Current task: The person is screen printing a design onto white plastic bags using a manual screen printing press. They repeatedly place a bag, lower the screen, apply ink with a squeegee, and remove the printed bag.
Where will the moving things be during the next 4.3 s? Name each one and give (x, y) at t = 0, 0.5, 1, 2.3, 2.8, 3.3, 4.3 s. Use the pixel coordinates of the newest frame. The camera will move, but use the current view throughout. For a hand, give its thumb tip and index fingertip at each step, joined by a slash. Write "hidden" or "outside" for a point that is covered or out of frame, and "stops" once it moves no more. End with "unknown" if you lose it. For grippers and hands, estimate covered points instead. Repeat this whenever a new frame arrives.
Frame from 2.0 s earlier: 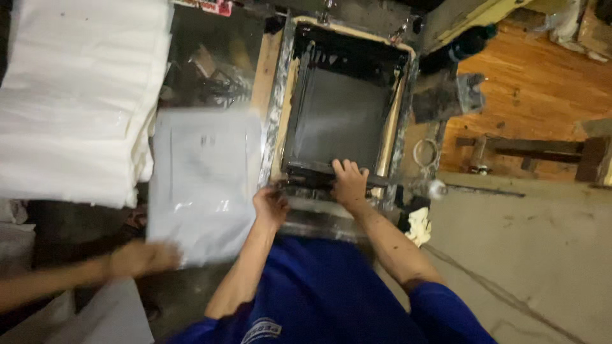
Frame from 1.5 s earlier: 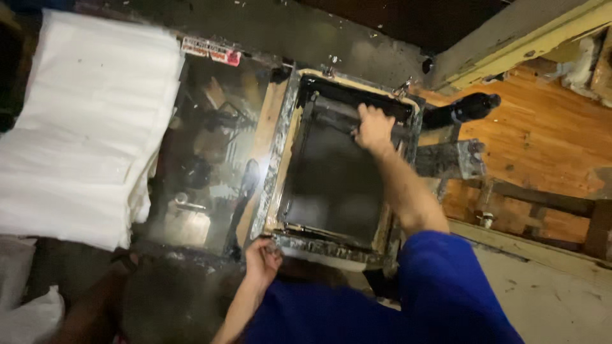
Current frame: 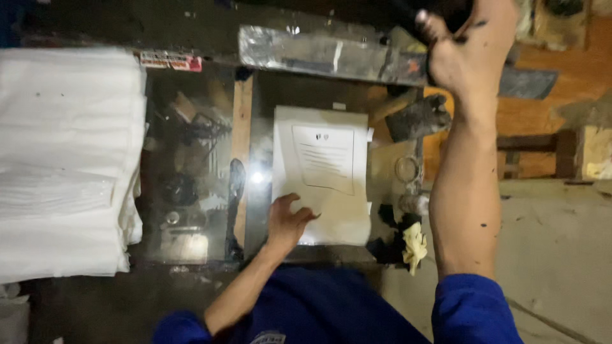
hinged screen printing frame: hidden (358, 102) (323, 161) (340, 133) hidden hidden (321, 146)
black squeegee: hidden (403, 41) (336, 181) (378, 121) hidden hidden (325, 139)
white plastic bag: (321, 176) (184, 193) (115, 232) (115, 232) (115, 232) hidden hidden
white plastic bag: hidden (318, 190) (318, 190) (318, 190) (316, 168) (211, 183) hidden
left hand: (307, 207)/(293, 193) (127, 205)/(117, 192) (254, 235)/(244, 219) (285, 192)/(272, 178) (291, 212)/(286, 211) (168, 244)/(161, 227) (238, 215)/(260, 220)

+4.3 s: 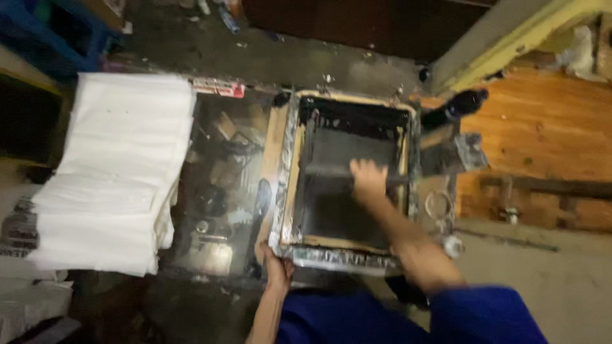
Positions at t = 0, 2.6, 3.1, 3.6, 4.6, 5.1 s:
hinged screen printing frame: (349, 182) hidden hidden (398, 120) hidden hidden
black squeegee: (354, 175) hidden hidden (474, 84) hidden hidden
pale yellow rag: (446, 293) (446, 293) (443, 269) (468, 303) (127, 97) (118, 97)
left hand: (262, 242)/(283, 249) (305, 263)/(303, 261) (436, 290)/(430, 275) (468, 310)/(471, 292) (146, 104)/(133, 106) (151, 104)/(128, 102)

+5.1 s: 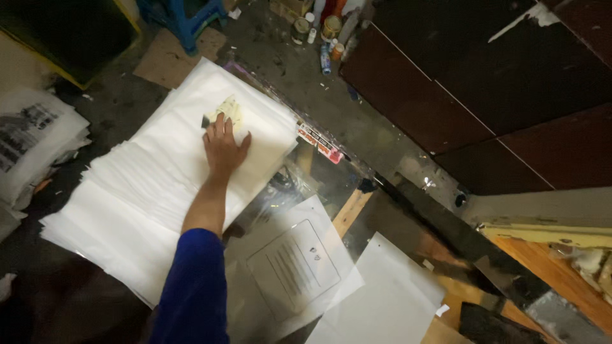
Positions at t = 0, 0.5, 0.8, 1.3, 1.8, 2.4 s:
hinged screen printing frame: hidden (523, 284) (544, 329) outside (390, 306) (389, 300)
black squeegee: hidden (609, 289) outside outside outside outside
pale yellow rag: (226, 113) outside outside outside stops
left hand: (250, 135)/(231, 121) (327, 252)/(327, 244) outside outside outside/(289, 339) outside/(290, 322)

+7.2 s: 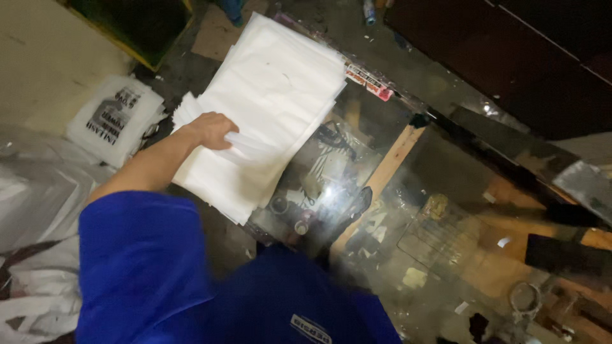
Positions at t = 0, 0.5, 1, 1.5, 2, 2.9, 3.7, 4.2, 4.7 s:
hinged screen printing frame: hidden hidden (586, 193) outside outside outside outside outside outside
bunch of white plastic bags: (263, 96) (222, 26) (267, 323) outside (473, 284) (419, 245) (433, 248) (437, 247) (437, 254)
left hand: (229, 143)/(238, 133) outside (240, 319)/(250, 309) outside (456, 275)/(438, 255) (381, 276)/(373, 286) (379, 273)/(356, 263) (432, 200)/(412, 188) (398, 255)/(379, 235)

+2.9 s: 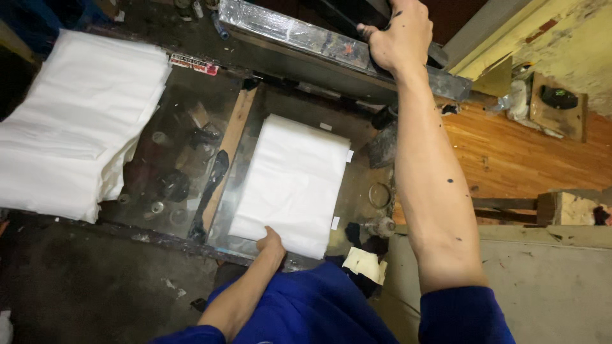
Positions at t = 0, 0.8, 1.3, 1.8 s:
left hand: (267, 226)/(268, 241) (256, 219)/(233, 219) (279, 141)/(261, 137) (261, 194)/(243, 186)

